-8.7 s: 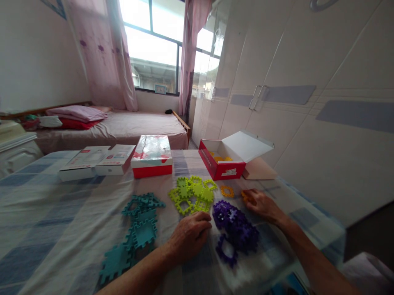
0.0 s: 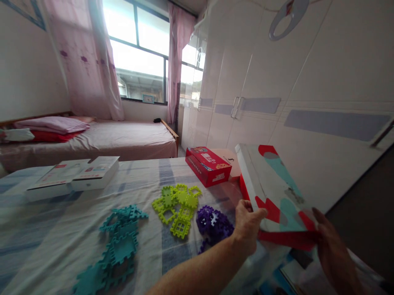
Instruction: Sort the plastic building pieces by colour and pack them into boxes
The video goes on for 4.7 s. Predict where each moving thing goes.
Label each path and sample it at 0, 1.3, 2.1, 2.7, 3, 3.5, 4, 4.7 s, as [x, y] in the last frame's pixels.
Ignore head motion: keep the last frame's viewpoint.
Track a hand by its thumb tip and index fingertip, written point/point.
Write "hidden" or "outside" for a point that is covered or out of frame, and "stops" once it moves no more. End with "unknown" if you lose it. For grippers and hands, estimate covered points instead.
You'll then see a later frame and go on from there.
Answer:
long red box base: [271, 225] [275, 200] [268, 197] stops
white lid with red and teal pattern: [275, 190] [157, 171] stops
large bunch of purple building pieces: [219, 229] [219, 229] [221, 232] [210, 219] [211, 215] [234, 204] [261, 191] [261, 191]
small bunch of purple building pieces: [207, 218] [207, 218] [207, 218] [207, 218] [207, 218] [207, 218] [207, 218] [216, 216]
left hand: [266, 211]/[254, 204] [165, 182]/[165, 176] [197, 246]/[206, 233] [196, 246]/[203, 236] [194, 246]/[203, 238] [193, 244]/[203, 238] [192, 243]/[202, 239] [196, 244]/[203, 244]

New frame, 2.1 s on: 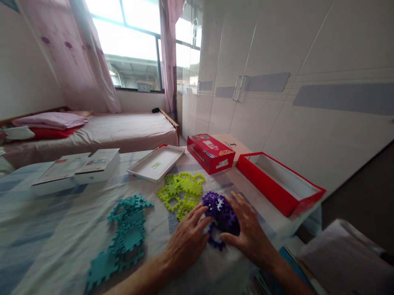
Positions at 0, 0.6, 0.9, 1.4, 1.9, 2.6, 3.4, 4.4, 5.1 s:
large bunch of purple building pieces: [227, 216] [216, 204] [217, 200] [240, 189] [272, 175] stops
small bunch of purple building pieces: [213, 203] [213, 203] [213, 203] [213, 203] [213, 203] [221, 201] [210, 195] [280, 181] [280, 181]
pair of purple building pieces: [215, 238] [215, 238] [215, 238] [215, 238] [215, 238] [215, 238] [215, 238] [215, 238] [203, 214]
left hand: [203, 230]/[212, 218] [202, 230]/[209, 221] [201, 230]/[209, 222] [199, 228]/[209, 223] [199, 228]/[209, 223] [202, 228]/[210, 228] [199, 223]/[205, 223] [199, 221]/[203, 222] [198, 221]/[201, 222]
right hand: [224, 232]/[229, 198] [215, 209]/[214, 195] [217, 205]/[215, 192] [240, 176]/[239, 171] [270, 159]/[275, 156] [223, 205]/[221, 192] [210, 198]/[209, 194] [213, 181]/[213, 178] [208, 215]/[208, 212]

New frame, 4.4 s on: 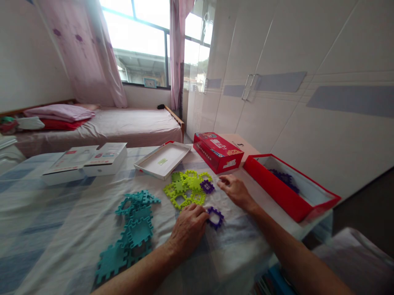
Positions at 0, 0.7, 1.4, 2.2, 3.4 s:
white lid with red and teal pattern: [164, 159] [164, 159] [164, 159] [161, 157] [342, 160]
pair of purple building pieces: [214, 217] [216, 215] [277, 182] hidden hidden
left hand: [207, 221]/[210, 222] [206, 221]/[208, 222] [203, 222]/[208, 223] [207, 219]/[214, 204] [201, 208]/[204, 196]
right hand: [221, 181]/[221, 178] [216, 215]/[216, 212] [270, 181]/[272, 171] [155, 179]/[157, 174] [354, 191]/[348, 183]

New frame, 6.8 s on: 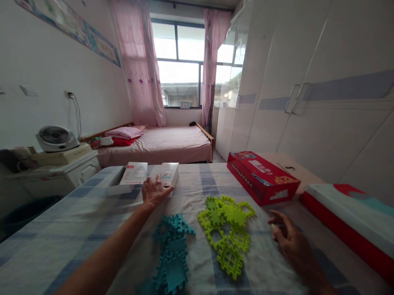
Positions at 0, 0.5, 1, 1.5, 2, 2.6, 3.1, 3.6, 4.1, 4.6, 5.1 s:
small white box base: [167, 187] [202, 188] [243, 214] [315, 289] [317, 270] [314, 261] stops
small white printed lid: [166, 175] [199, 177] [230, 195] [283, 238] [180, 181] [169, 198] stops
bunch of lime green building pieces: [225, 220] [225, 220] [225, 220] [225, 220] [225, 220] [225, 220] [224, 219] [217, 220] [221, 220] [240, 207] [312, 252]
left hand: [172, 186]/[160, 176] [206, 189]/[194, 180] [226, 218]/[216, 192] [280, 283]/[256, 231] [179, 203]/[173, 186] [176, 210]/[166, 197] [225, 226]/[212, 212] [212, 216]/[208, 207] [210, 215]/[213, 207] [207, 215]/[211, 206] [209, 217]/[216, 212]
right hand: [273, 225]/[271, 214] [273, 227]/[270, 215] [269, 222]/[257, 209] [297, 244]/[270, 228] [325, 245]/[313, 246] [297, 221]/[287, 209] [232, 203]/[235, 196] [213, 230]/[214, 205] [216, 223]/[217, 209] [240, 207]/[241, 198] [305, 224]/[307, 215]

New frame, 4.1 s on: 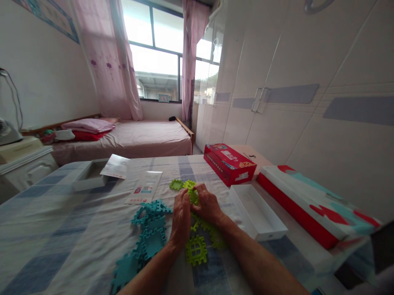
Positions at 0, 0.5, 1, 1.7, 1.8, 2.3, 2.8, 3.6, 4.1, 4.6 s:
bunch of lime green building pieces: [193, 196] [207, 183] [253, 207] [249, 218] stops
small bunch of lime green building pieces: [215, 235] [215, 235] [215, 235] [217, 230] [216, 233] [201, 229] [194, 223] [243, 189] [249, 204] [246, 202]
left hand: [185, 194]/[189, 189] [182, 195]/[187, 189] [184, 196]/[191, 193] [184, 197]/[193, 197] stops
right hand: [191, 203]/[192, 191] [210, 186]/[211, 179] [254, 192]/[256, 187] [218, 239]/[219, 223] [217, 234]/[216, 219] [199, 233]/[199, 229] [193, 226]/[191, 213] [236, 191]/[239, 184] [253, 197]/[250, 193] [213, 243]/[209, 227]

